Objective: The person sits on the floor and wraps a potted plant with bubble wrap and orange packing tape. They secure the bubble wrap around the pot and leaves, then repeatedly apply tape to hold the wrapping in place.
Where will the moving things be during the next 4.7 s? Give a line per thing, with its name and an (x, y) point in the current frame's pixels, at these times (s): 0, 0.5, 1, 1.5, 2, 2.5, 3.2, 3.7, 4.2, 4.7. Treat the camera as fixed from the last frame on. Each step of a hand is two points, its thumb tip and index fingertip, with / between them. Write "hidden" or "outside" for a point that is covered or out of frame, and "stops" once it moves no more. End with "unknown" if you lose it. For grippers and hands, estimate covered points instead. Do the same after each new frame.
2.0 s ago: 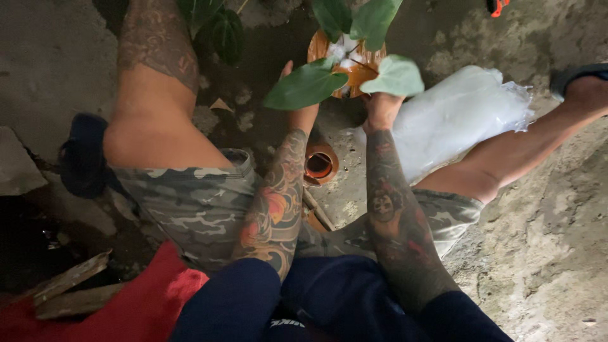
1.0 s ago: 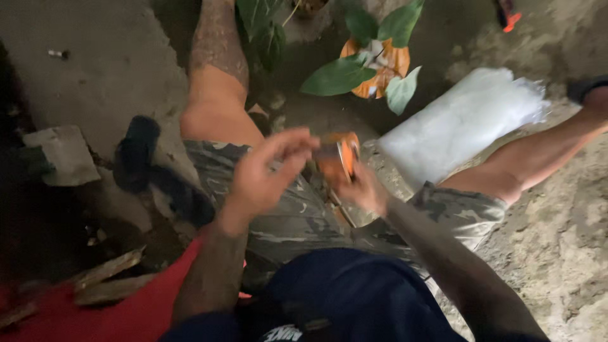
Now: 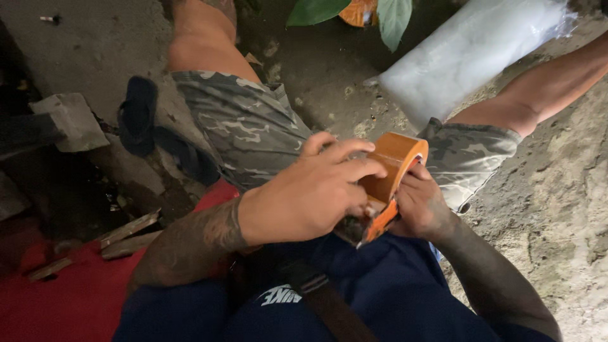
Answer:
potted plant wrapped in orange tape: (363, 9) (363, 9) (363, 9) (363, 9) (363, 9) (363, 9) (363, 9) outside stops
orange packing tape dispenser: (389, 181) (372, 165) (355, 130) (344, 128) (348, 116) (351, 105) stops
strip of orange tape: hidden (328, 111) (329, 83) (346, 85) (365, 86) (347, 69) (373, 29) (374, 21) (377, 25) hidden
left hand: (354, 213)/(355, 214) (319, 89)/(318, 90) (338, 102)/(318, 89) (309, 98)/(311, 100) (371, 87)/(354, 86) (335, 57)/(326, 65) (356, 9)/(347, 20) (350, 4)/(345, 3) (351, 13)/(344, 13) (350, 9)/(341, 6)
right hand: (379, 214)/(379, 184) (371, 190)/(377, 168) (350, 136)/(356, 132) (333, 123)/(339, 130) (364, 100)/(353, 93) (398, 44)/(356, 58) (397, 15)/(401, 14) (397, 4)/outside (404, 6)/outside (392, 17)/(401, 11)

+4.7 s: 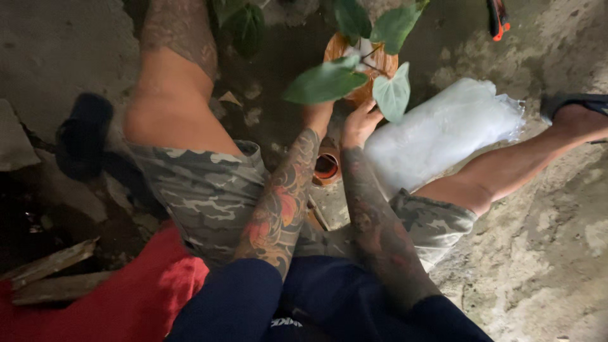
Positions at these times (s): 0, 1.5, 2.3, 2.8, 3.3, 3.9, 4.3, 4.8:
potted plant wrapped in orange tape: (360, 65) (355, 64) (347, 56) stops
orange packing tape dispenser: (326, 166) (326, 166) (326, 166) (317, 161) (318, 187) (341, 241) (347, 257) (321, 216)
left hand: (335, 81)/(326, 73) (319, 81)/(323, 73) (318, 30)/(312, 19) (306, 31)/(285, 35) (263, 179)/(275, 152) (315, 327)/(323, 286) (316, 304)/(315, 294) (306, 171)/(300, 171)
right hand: (372, 94)/(381, 88) (411, 80)/(398, 69) (388, 98)/(378, 100) (294, 167)/(305, 157) (317, 215)/(313, 183) (328, 287)/(350, 250) (330, 289)/(354, 260) (318, 252)/(335, 234)

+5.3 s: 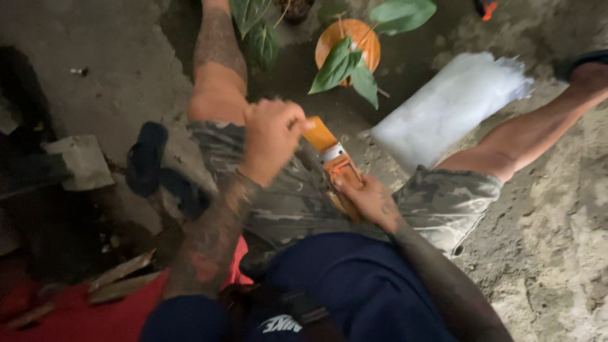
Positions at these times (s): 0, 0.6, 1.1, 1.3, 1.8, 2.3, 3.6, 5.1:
orange packing tape dispenser: (342, 176) (329, 137) (345, 159) stops
strip of orange tape: (318, 133) (401, 155) (354, 120) (355, 121) (350, 111) (355, 79) hidden hidden
left hand: (310, 127)/(301, 126) (401, 165)/(385, 166) (342, 110)/(332, 118) (343, 112)/(333, 119) (338, 104)/(331, 108) (342, 67)/(335, 64) (339, 77)/(325, 78) (329, 53)/(308, 48)
right hand: (339, 184)/(351, 183) (365, 148)/(336, 138) (402, 106)/(359, 117) (389, 105)/(358, 118) (359, 105)/(360, 101) (372, 72)/(383, 60) (367, 76)/(389, 55) (394, 61)/(394, 52)

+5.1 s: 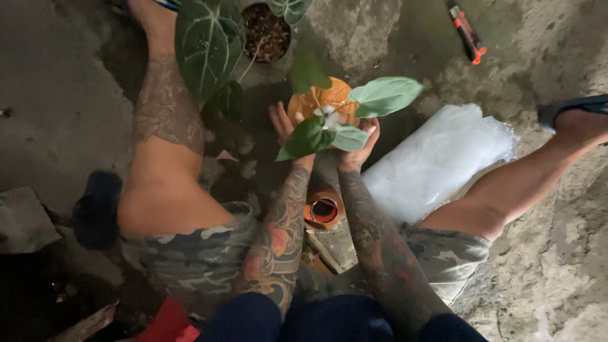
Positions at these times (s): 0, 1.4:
left hand: (302, 109)/(278, 98) (329, 122)/(311, 91)
right hand: (375, 123)/(374, 108) (347, 94)/(352, 87)

